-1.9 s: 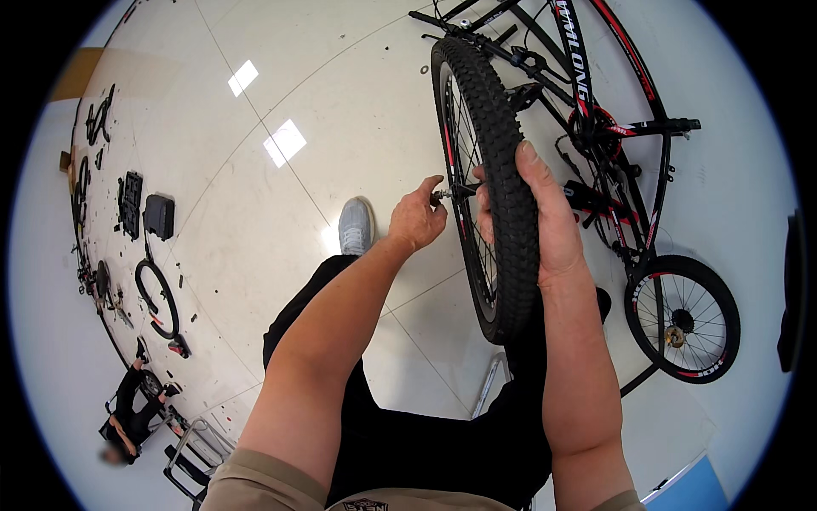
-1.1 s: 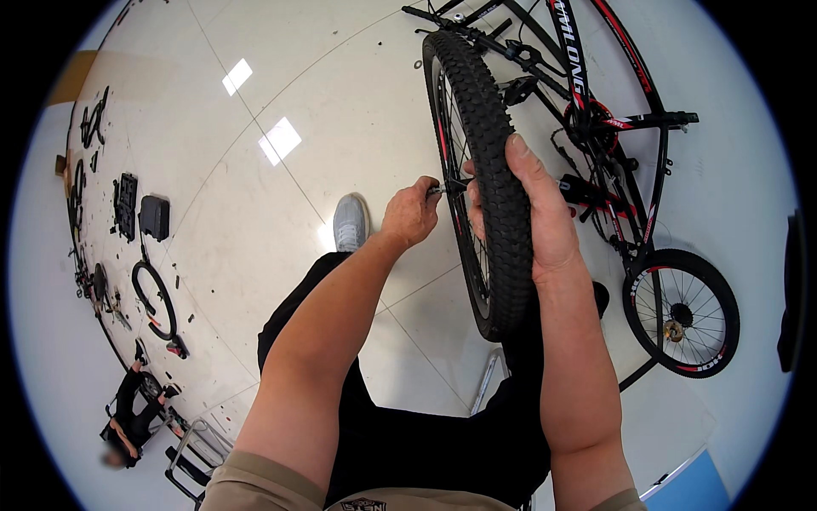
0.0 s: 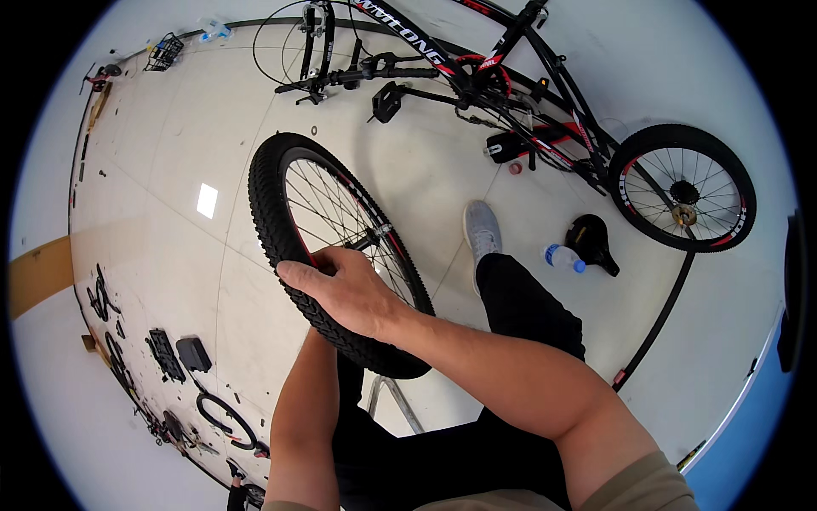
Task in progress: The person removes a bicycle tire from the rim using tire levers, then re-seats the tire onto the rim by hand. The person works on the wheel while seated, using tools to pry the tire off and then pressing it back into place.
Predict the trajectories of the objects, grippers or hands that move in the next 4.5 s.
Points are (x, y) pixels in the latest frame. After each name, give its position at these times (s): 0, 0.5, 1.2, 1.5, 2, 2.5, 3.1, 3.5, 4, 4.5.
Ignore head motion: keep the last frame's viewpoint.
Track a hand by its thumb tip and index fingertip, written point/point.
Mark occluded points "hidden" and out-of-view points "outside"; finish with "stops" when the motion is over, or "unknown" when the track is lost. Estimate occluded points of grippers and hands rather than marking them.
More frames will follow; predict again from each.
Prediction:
bicycle wheel with black knobby tire: (340, 250) (337, 251) (341, 271) (346, 273) (348, 271) (336, 251) (339, 251) (336, 239) (339, 239) (376, 223)
left hand: (352, 268)/(355, 258) (182, 309)/(175, 265) (597, 466)/(615, 398) (599, 463)/(610, 397) (603, 462)/(602, 394) (359, 481)/(391, 328) (283, 237)/(287, 229) (277, 237)/(284, 231) (346, 248)/(330, 229) (363, 250)/(358, 237)
right hand: (282, 268)/(303, 286) (280, 260)/(302, 277) (278, 286)/(302, 301) (274, 291)/(299, 306) (274, 285)/(301, 299) (282, 286)/(307, 294) (335, 198)/(331, 235) (355, 174)/(337, 223) (350, 171)/(336, 219) (354, 172)/(344, 210)

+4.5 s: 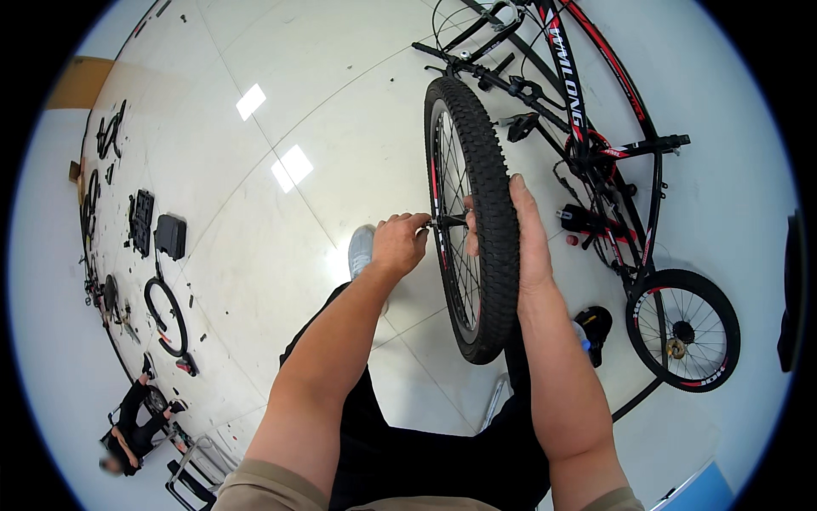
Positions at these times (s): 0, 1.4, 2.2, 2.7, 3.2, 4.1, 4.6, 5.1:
bicycle wheel with black knobby tire: (472, 220) (471, 219) (467, 209) (467, 212) (465, 216) (465, 217) (450, 216) (447, 215)
left hand: (426, 233)/(427, 219) (432, 227)/(421, 208) (490, 236)/(479, 205) (490, 226)/(483, 203) (477, 216)/(479, 205) (469, 208)/(480, 202) (412, 173)/(439, 196) (460, 217)/(452, 202)
right hand: (519, 174)/(476, 195) (516, 171)/(472, 196) (535, 203)/(490, 212) (526, 210)/(492, 211) (524, 216)/(503, 222) (511, 223)/(490, 226) (479, 206)/(448, 215) (477, 201)/(451, 201)

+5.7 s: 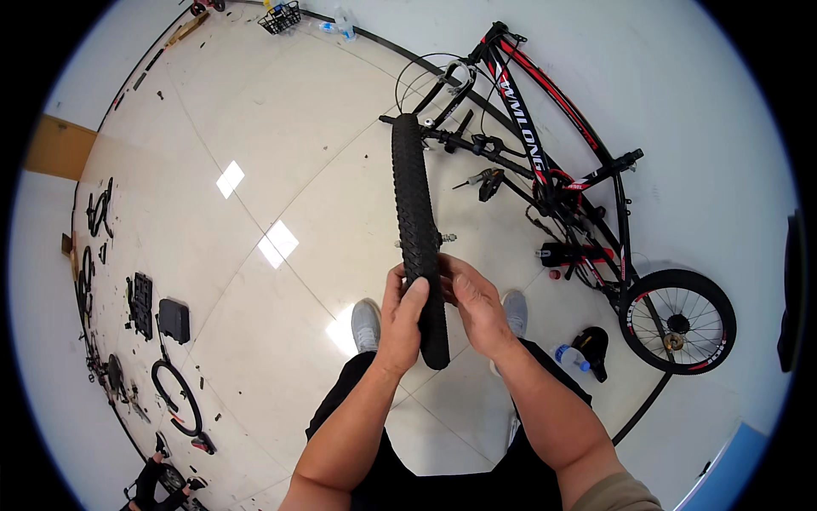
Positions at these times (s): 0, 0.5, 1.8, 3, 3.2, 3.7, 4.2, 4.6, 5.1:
bicycle wheel with black knobby tire: (420, 240) (433, 243) (448, 252) (421, 271) stops
left hand: (424, 281)/(425, 265) (439, 290)/(438, 272) (462, 318)/(443, 275) (428, 263)/(429, 260) (425, 261)/(429, 263) (422, 269)/(428, 271) (412, 269)/(422, 281) (396, 263)/(421, 279) (396, 262)/(421, 275)
right hand: (453, 277)/(434, 256) (436, 289)/(434, 269) (463, 271)/(463, 256) (421, 320)/(420, 314) (427, 318)/(424, 306) (423, 309)/(417, 306) (410, 314)/(407, 310) stops

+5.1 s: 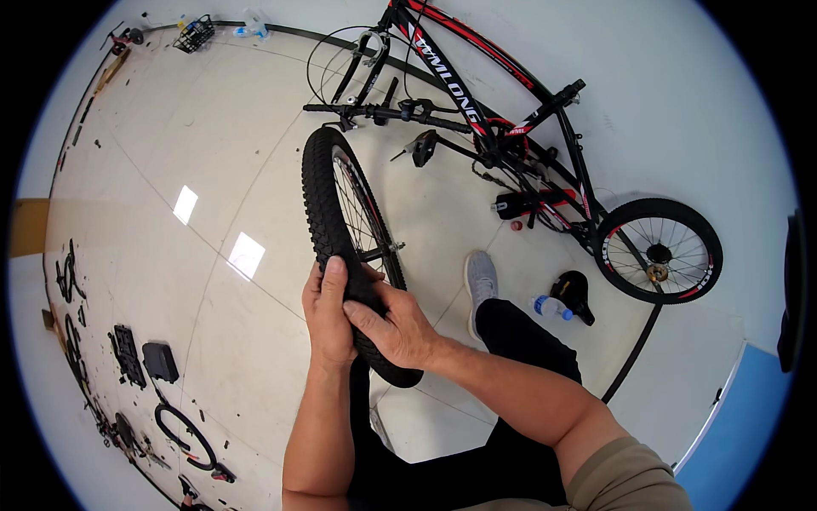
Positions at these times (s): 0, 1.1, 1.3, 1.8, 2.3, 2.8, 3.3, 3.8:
bicycle wheel with black knobby tire: (357, 254) (362, 249) (355, 228) (356, 228) (359, 227) (355, 226) (350, 227) (344, 233)
left hand: (326, 256)/(358, 262) (357, 271)/(366, 265) (359, 275)/(366, 264) (354, 275)/(367, 280) (353, 274)/(363, 278) (349, 266)/(349, 263) (345, 264)/(350, 266) (330, 283)/(343, 269)
right hand: (348, 307)/(352, 302) (375, 247)/(358, 250) (368, 255)/(351, 247) (348, 283)/(351, 258) (348, 277)/(353, 258) (342, 275)/(339, 253) (338, 277)/(340, 261) (335, 279)/(336, 271)

